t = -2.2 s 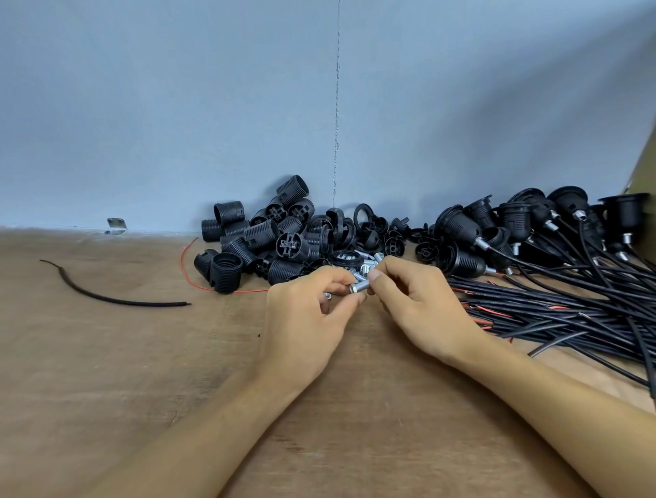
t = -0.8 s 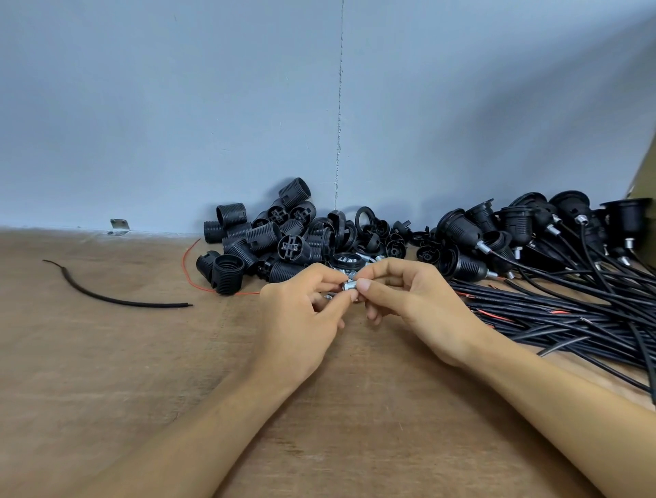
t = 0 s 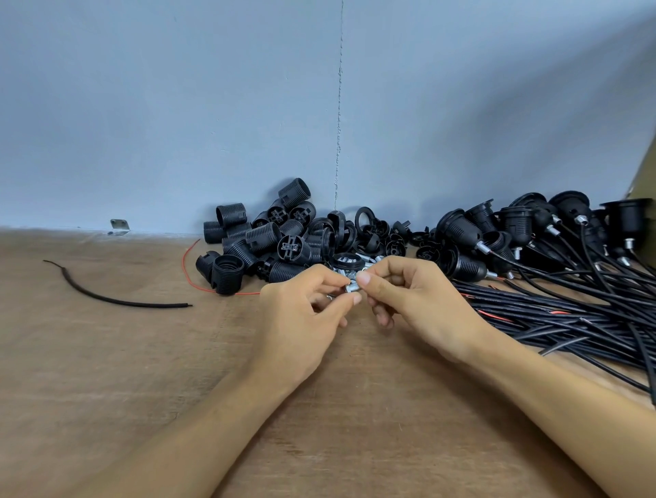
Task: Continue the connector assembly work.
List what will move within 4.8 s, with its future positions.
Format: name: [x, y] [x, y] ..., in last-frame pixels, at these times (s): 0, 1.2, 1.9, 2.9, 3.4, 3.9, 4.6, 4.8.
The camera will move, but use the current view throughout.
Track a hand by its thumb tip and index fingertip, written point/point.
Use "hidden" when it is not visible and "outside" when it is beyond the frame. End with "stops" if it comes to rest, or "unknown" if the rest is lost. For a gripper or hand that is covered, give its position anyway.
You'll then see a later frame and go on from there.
left hand: [358, 291]/[358, 284] [356, 283]/[369, 265] [363, 289]/[364, 272] [356, 289]/[357, 270] [357, 296]/[361, 280] [356, 292]/[359, 274] [355, 293]/[365, 273] [361, 296]/[377, 275]
right hand: [358, 274]/[365, 293] [365, 279]/[357, 287] [359, 266]/[377, 306] [366, 282]/[358, 282] [371, 290]/[361, 286] [369, 279]/[361, 287] [365, 270]/[371, 298] [367, 259]/[373, 309]

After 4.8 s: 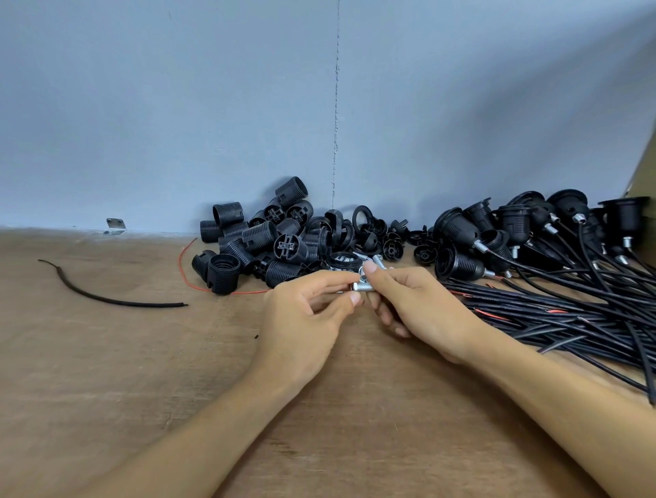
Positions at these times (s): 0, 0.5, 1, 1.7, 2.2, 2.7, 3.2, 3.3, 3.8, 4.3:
silver threaded metal tube: [362, 286] [358, 282] [354, 284] [358, 287] [358, 286] [360, 287] [361, 286] [359, 286] [352, 291] [353, 297]
left hand: [358, 296]/[374, 274] [353, 292]/[364, 272] [353, 293]/[364, 275] [354, 294]/[353, 252] [358, 294]/[344, 241] [357, 292]/[344, 247] [359, 293]/[352, 254] [357, 292]/[351, 256] [353, 295]/[367, 284] [359, 297]/[374, 284]
right hand: [363, 258]/[369, 308] [364, 261]/[367, 297] [364, 266]/[368, 297] [364, 274]/[370, 303] [365, 265]/[361, 299] [364, 270]/[364, 298] [363, 270]/[367, 306] [362, 270]/[365, 300] [392, 265]/[379, 258] [394, 281]/[390, 280]

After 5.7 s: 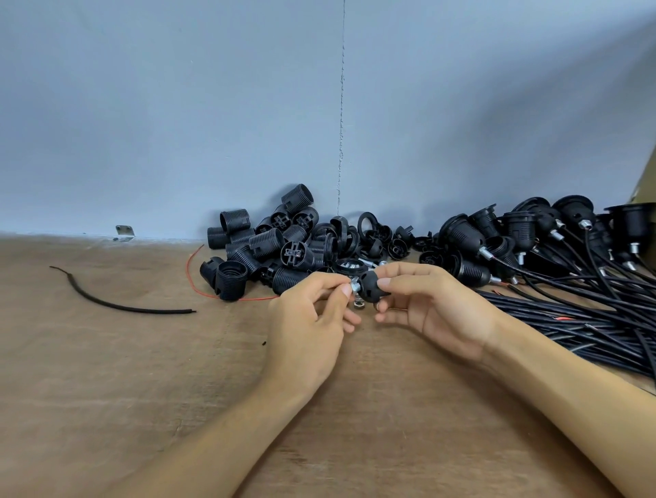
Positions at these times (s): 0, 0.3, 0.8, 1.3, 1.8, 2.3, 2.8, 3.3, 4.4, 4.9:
black domed socket cap: [372, 286] [367, 289] [375, 296] [364, 283] [373, 291] [368, 292] [358, 284] [376, 295] [386, 320] [386, 318]
black cable with red and black wire ends: hidden hidden hidden hidden hidden hidden hidden hidden [508, 308] [516, 336]
left hand: [342, 285]/[357, 284] [341, 287]/[355, 290] [349, 292]/[362, 293] [339, 284]/[352, 285] [344, 286]/[360, 290] [341, 284]/[357, 291] [335, 283]/[347, 290] [358, 299]/[364, 308] [406, 338]/[383, 324] [399, 332]/[391, 289]
right hand: [376, 289]/[362, 281] [375, 294]/[368, 290] [371, 264]/[371, 296] [376, 267]/[374, 317] [384, 254]/[370, 315] [392, 246]/[358, 295] [382, 274]/[354, 264] [370, 276]/[376, 303] [434, 290]/[431, 290] [427, 318]/[441, 314]

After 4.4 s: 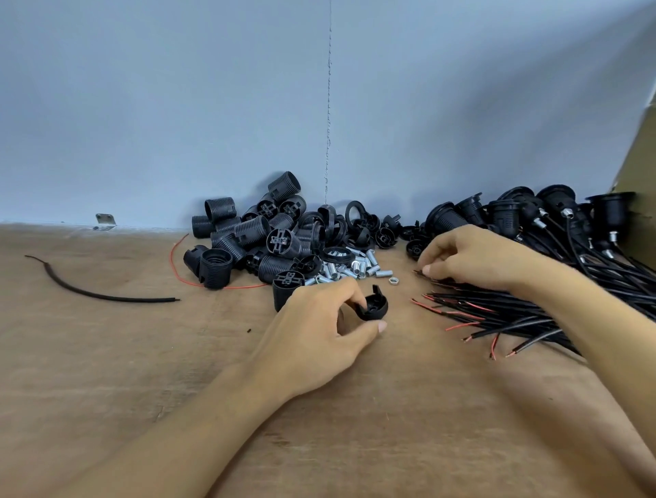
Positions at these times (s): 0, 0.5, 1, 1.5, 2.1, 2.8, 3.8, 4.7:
black domed socket cap: [372, 306] [372, 304] [364, 301] [327, 285] [379, 323] [353, 295] [352, 295] [376, 301]
black cable with red and black wire ends: [492, 295] [500, 322] [439, 307] [410, 292] [394, 259] [433, 203] [433, 184] [414, 183]
left hand: [392, 324]/[369, 311] [385, 318]/[378, 276] [394, 287]/[399, 283] [360, 255]/[359, 267] [420, 323]/[393, 332] [360, 311]/[373, 286] [375, 307]/[372, 286] [407, 313]/[405, 301]
right hand: [420, 278]/[418, 278] [414, 305]/[427, 301] [362, 260]/[365, 267] [384, 282]/[383, 289] [395, 229]/[389, 227] [412, 214]/[407, 232] [393, 228]/[387, 240] [387, 224]/[387, 251]

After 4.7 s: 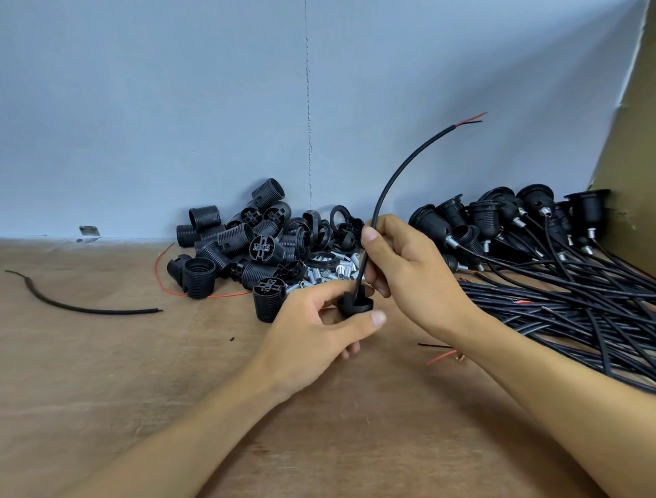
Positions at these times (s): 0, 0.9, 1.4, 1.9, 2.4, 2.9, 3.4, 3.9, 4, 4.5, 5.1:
silver threaded metal tube: hidden [364, 324] [355, 310] [347, 298] [356, 296] [365, 294] [368, 293] [373, 302] [372, 302] hidden hidden
small silver nut: hidden hidden hidden hidden hidden [360, 293] [365, 298] [369, 303] [368, 303] hidden hidden
black domed socket cap: [355, 305] [360, 298] [336, 280] [340, 272] [354, 271] [349, 287] [353, 287] [354, 304] [354, 304] [358, 302] [363, 298]
black cable with red and black wire ends: [388, 187] [359, 223] [351, 229] [337, 221] [287, 242] [393, 296] [332, 287] [405, 294] [406, 295] [339, 309] [446, 296]
left hand: [385, 315]/[383, 303] [378, 306]/[371, 285] [350, 289]/[351, 260] [347, 278]/[347, 250] [360, 286]/[343, 267] [359, 294]/[345, 282] [363, 297]/[348, 284] [364, 315]/[343, 303] [362, 317]/[343, 305] [355, 315]/[345, 290] [287, 305]/[266, 261]
right hand: [363, 228]/[366, 254] [345, 259]/[360, 280] [343, 255]/[342, 277] [348, 247]/[337, 268] [368, 236]/[365, 276] [405, 251]/[411, 260] [357, 258]/[368, 275] [392, 262]/[403, 271] [393, 263]/[403, 268] [336, 290]/[333, 281] [348, 302]/[348, 303]

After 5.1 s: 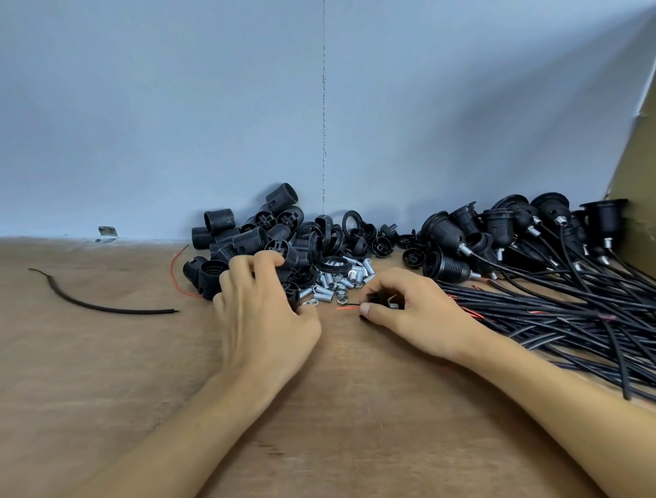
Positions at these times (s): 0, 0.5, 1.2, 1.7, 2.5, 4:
black domed socket cap: [377, 304] [378, 309] [380, 316] [386, 316] [394, 302] hidden
black threaded lamp socket body: [290, 296] [323, 305] [330, 310] [330, 310] [333, 314] [342, 317]
left hand: [301, 308]/[281, 265] [331, 315]/[323, 277] [341, 326]/[340, 293] [340, 327]/[340, 294] [346, 331]/[347, 292] [369, 329]/[359, 298]
right hand: [361, 308]/[362, 308] [368, 305]/[367, 303] [356, 294]/[362, 308] [354, 299]/[361, 309] [356, 299]/[364, 309] [357, 292]/[371, 308]

